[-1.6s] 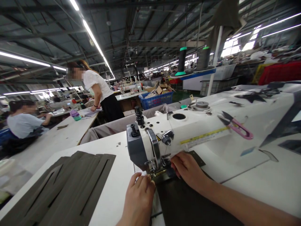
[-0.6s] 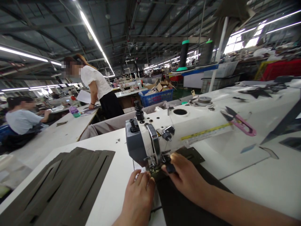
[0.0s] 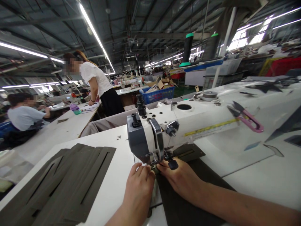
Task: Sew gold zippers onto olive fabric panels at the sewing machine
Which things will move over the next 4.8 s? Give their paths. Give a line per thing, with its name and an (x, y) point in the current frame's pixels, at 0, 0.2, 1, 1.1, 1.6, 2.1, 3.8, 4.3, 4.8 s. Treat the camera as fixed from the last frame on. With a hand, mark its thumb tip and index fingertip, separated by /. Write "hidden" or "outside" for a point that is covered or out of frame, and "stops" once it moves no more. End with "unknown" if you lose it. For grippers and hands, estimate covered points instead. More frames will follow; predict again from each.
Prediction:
olive fabric panel with gold zipper: (183, 188) (183, 187) (183, 187) (183, 187) (183, 188) (179, 195) (173, 195) (189, 179) (196, 206)
left hand: (152, 174)/(155, 176) (152, 172)/(155, 175) (151, 172)/(153, 175) (151, 173)/(154, 175) (151, 171)/(154, 175) (159, 219)/(166, 218) (151, 182)/(153, 182) (149, 179)/(150, 183) outside
right hand: (163, 170)/(156, 172) (163, 169)/(158, 172) (161, 168)/(158, 172) (161, 168)/(159, 174) (161, 168)/(156, 171) (198, 220)/outside unknown

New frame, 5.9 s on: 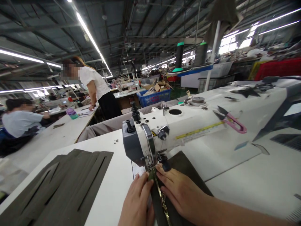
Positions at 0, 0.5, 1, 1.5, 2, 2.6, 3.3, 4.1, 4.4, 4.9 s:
olive fabric panel with gold zipper: (176, 191) (183, 197) (182, 201) (182, 197) (187, 196) (180, 181) (174, 172) (173, 173) (176, 172) (176, 168)
left hand: (146, 199)/(153, 182) (150, 194)/(159, 183) (151, 190)/(159, 180) (157, 208)/(163, 199) (159, 214)/(163, 204) (153, 192)/(158, 185) (151, 179)/(154, 178) (145, 193)/(156, 179) (150, 202)/(159, 193) (155, 199)/(160, 196)
right hand: (164, 186)/(153, 175) (162, 191)/(155, 174) (161, 183)/(153, 172) (173, 197)/(168, 200) outside (174, 213)/(162, 209) (162, 184)/(156, 178) (157, 167)/(157, 169) (168, 203)/(157, 194) (168, 202)/(156, 194)

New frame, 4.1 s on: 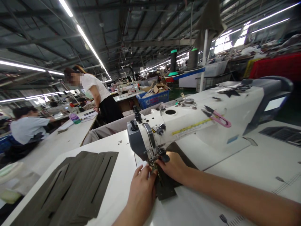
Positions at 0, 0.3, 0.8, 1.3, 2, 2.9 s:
olive fabric panel with gold zipper: (173, 166) (175, 164) (175, 161) (173, 157) (171, 155) (169, 155)
left hand: (150, 184)/(158, 172) (154, 191)/(161, 183) (158, 188)/(163, 185) (155, 174)/(159, 174) (153, 180)/(157, 176) (153, 170)/(154, 173)
right hand: (159, 162)/(159, 164) (169, 190)/(160, 184) (170, 190)/(159, 185) (164, 176)/(155, 175) (161, 173)/(156, 170) (157, 165)/(154, 171)

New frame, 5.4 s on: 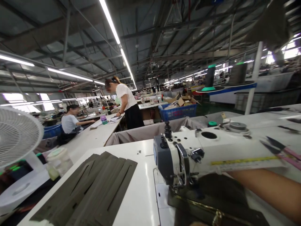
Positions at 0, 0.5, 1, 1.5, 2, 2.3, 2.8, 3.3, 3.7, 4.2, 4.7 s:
olive fabric panel with gold zipper: hidden hidden outside outside (223, 221) (224, 222) (222, 221) outside (222, 222) (220, 221) (219, 220)

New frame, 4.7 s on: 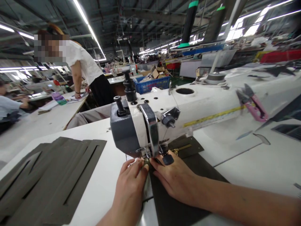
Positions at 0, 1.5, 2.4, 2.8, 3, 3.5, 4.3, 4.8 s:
olive fabric panel with gold zipper: (181, 175) (179, 173) (178, 177) stops
right hand: (157, 171)/(152, 168) (157, 165)/(149, 163) (164, 142)/(169, 155) (164, 141)/(168, 154) (164, 142)/(168, 155) (164, 141)/(169, 156) (156, 162)/(147, 163) (156, 161)/(151, 166)

